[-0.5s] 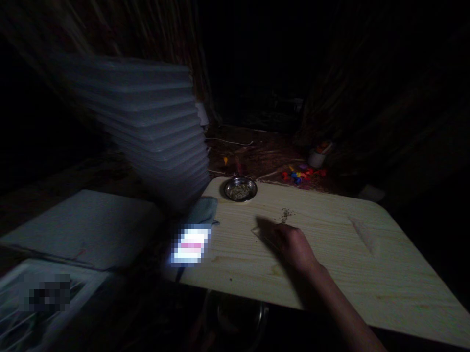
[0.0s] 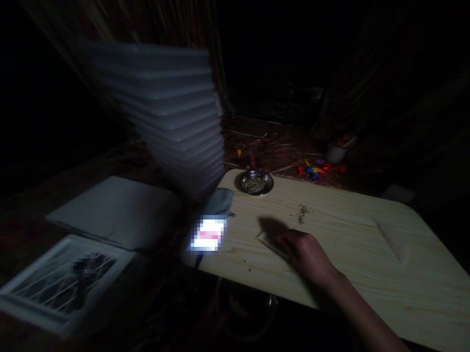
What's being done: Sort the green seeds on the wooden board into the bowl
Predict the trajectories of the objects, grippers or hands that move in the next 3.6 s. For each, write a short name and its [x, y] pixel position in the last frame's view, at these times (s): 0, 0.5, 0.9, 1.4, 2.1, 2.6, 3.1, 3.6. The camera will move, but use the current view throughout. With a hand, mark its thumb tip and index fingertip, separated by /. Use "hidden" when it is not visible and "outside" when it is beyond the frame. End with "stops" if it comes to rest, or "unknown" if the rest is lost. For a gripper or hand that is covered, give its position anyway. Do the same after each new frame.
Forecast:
small clear plastic scraper: [269, 244] [252, 261] [296, 256] [298, 267] [301, 270] [302, 275] [319, 249] [313, 255]
large steel bowl: hidden [244, 312] [261, 318] [267, 321] [267, 320] [266, 321] [273, 322] [271, 320]
right hand: [282, 242]/[276, 244] [263, 260]/[259, 268] [315, 256]/[310, 257] [316, 270]/[312, 275] [319, 275]/[311, 275] [322, 281]/[315, 280] [337, 245]/[331, 241] [331, 253]/[324, 255]

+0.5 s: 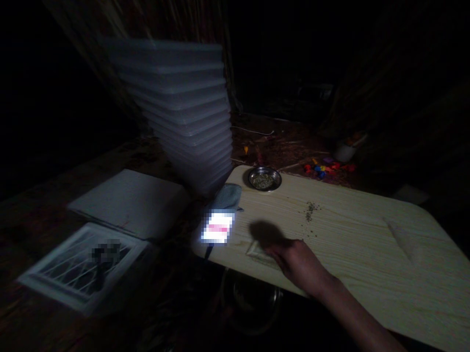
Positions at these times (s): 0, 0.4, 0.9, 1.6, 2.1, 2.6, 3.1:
small clear plastic scraper: [261, 254] [303, 251] [305, 262] [308, 264] [309, 270] [327, 246] [320, 251]
large steel bowl: [252, 302] [268, 309] [274, 312] [274, 312] [273, 312] [279, 314] [277, 312]
left hand: [232, 295]/[235, 290] [247, 295]/[250, 290] [253, 304]/[254, 298] [254, 301]/[255, 294] [256, 299]/[257, 291] [261, 301]/[261, 296] [257, 293]/[258, 290]
right hand: [271, 253]/[267, 261] [323, 252]/[317, 253] [324, 265]/[319, 270] [326, 270]/[318, 270] [330, 276]/[323, 275] [345, 242]/[339, 238] [339, 250]/[332, 251]

